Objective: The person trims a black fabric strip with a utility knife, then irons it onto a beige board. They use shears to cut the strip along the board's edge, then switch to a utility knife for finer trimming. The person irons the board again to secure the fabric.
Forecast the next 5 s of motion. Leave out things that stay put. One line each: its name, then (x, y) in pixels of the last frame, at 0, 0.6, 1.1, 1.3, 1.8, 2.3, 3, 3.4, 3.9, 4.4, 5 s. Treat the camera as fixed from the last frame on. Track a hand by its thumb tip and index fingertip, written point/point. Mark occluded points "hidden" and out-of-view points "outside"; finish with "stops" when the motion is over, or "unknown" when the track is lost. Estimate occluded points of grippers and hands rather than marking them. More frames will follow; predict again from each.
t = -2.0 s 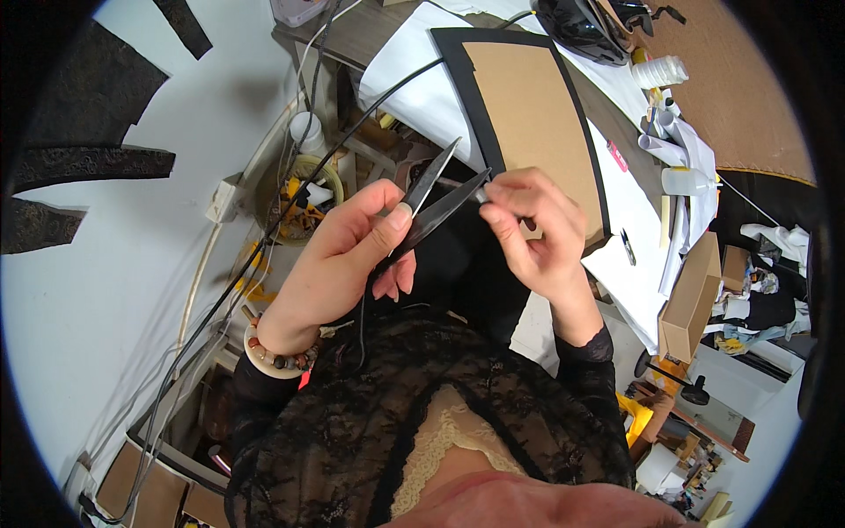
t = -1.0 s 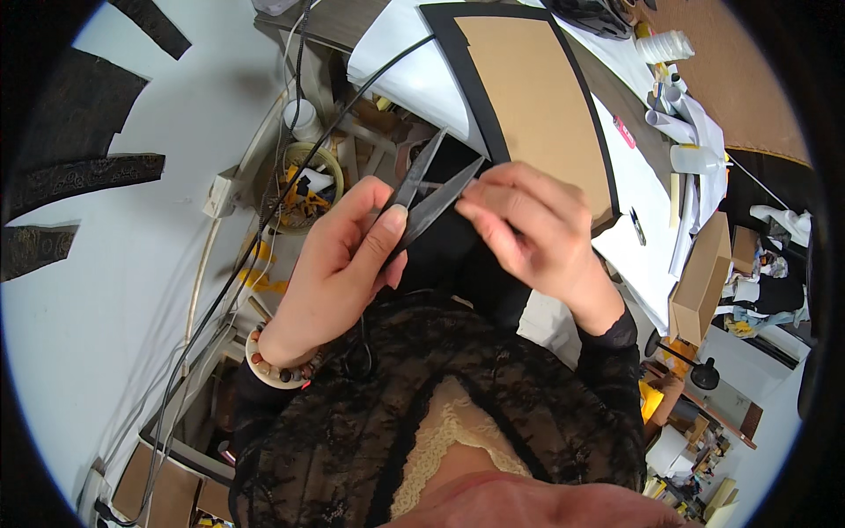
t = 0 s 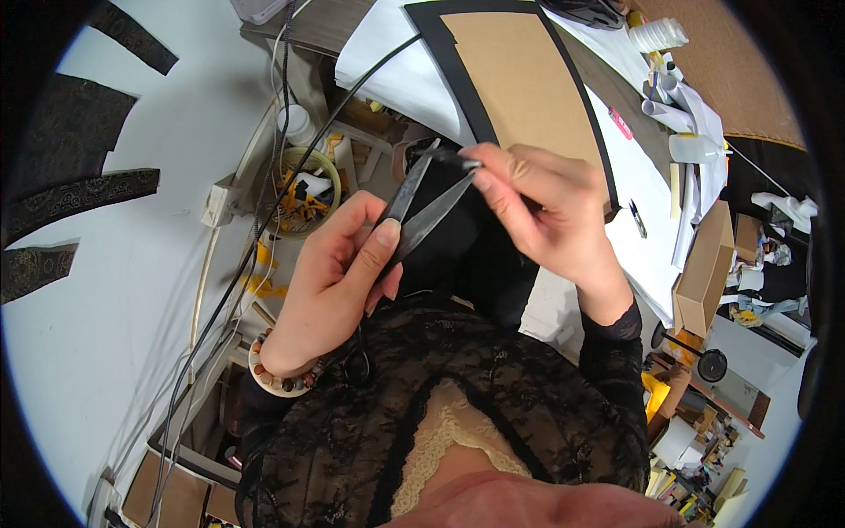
large black shears: (387, 244) (385, 241) (386, 240) (378, 232) (404, 223) (381, 240) (380, 238) (377, 237) (377, 236) (369, 231) (335, 183)
slim metal utility knife: (483, 169) (482, 181) (523, 164) (540, 157) (492, 169) (504, 160) (497, 166) (485, 177) (486, 179) (486, 180) (440, 205)
left hand: (394, 227)/(395, 242) (391, 224)/(394, 236) (393, 222)/(396, 239) (387, 212)/(390, 234) (409, 211)/(429, 216) (397, 224)/(388, 248) (397, 227)/(387, 249) (397, 226)/(390, 248) (396, 225)/(391, 245) (387, 214)/(384, 236) (395, 171)/(388, 176)
right hand: (485, 174)/(474, 151) (476, 188)/(468, 164) (470, 208)/(471, 186) (533, 147)/(513, 120) (443, 162)/(446, 171) (490, 165)/(502, 153) (479, 166)/(490, 158) (471, 183)/(479, 180) (452, 210)/(464, 205) (469, 178)/(470, 172) (428, 208)/(429, 189)

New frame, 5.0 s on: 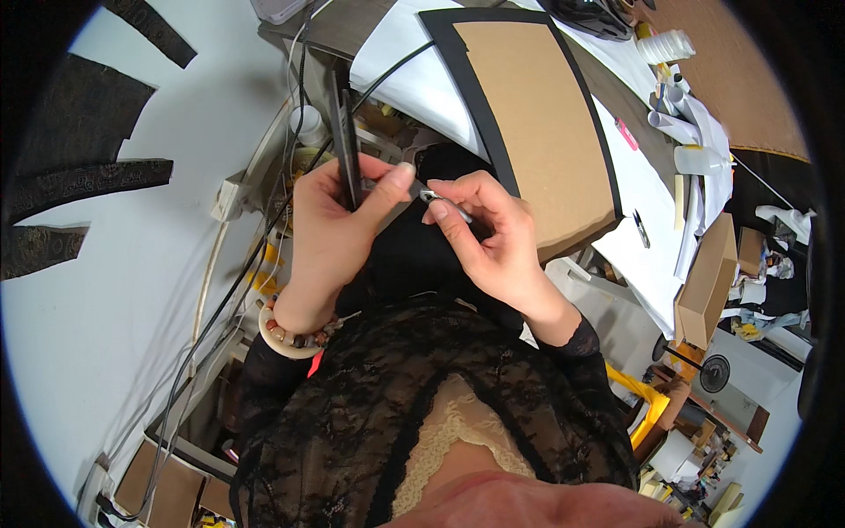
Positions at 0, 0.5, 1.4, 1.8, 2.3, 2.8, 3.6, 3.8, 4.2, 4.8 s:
large black shears: (351, 178) (315, 193) (568, 174) (615, 209) (667, 196) stops
slim metal utility knife: (449, 206) (478, 195) (662, 165) stops
beige board with black fabric border: (531, 121) (531, 121) (531, 121) (531, 121) (526, 130) (517, 124) (568, 141) (562, 143) (563, 129) (543, 109)
black and copper cordless iron: hidden hidden outside outside outside outside (580, 283) (581, 290) (590, 303) (621, 284)
left hand: (408, 171)/(400, 177) (350, 178)/(337, 154) (566, 104)/(594, 140) (602, 193)/(596, 161) (507, 193)/(507, 185) (518, 220)/(514, 203) (574, 208)/(576, 197) (579, 221)/(580, 217) (575, 250)/(577, 246) (548, 303)/(542, 286)
right hand: (437, 209)/(439, 190) (492, 201)/(474, 179) (566, 269)/(582, 214) (601, 289)/(597, 252) (658, 214)/(673, 200) outside (628, 299)/(607, 288) (630, 300)/(609, 292) (635, 309)/(618, 309) (658, 304)/(642, 295)

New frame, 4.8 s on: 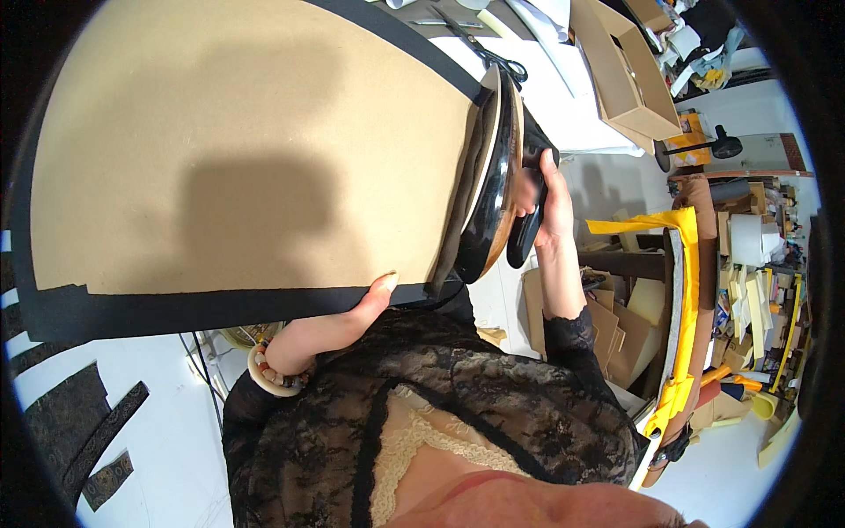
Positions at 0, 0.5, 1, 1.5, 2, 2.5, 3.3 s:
beige board with black fabric border: (244, 152) (270, 161) (295, 151) (295, 157) (302, 148) stops
black and copper cordless iron: (498, 172) (525, 155) (529, 134) (530, 172) (519, 125) (493, 116) (468, 115)
left hand: (383, 286)/(378, 270) (392, 305)/(390, 286) (358, 229)/(354, 200) (357, 238)/(365, 254) (416, 87)/(400, 90) (407, 94)/(398, 94) (395, 77)/(392, 78)
right hand: (550, 153)/(527, 161) (577, 140)/(551, 151) (589, 128)/(584, 146) (539, 150)/(544, 130) (524, 100)/(531, 85) (503, 90)/(508, 78) (470, 87)/(487, 76)

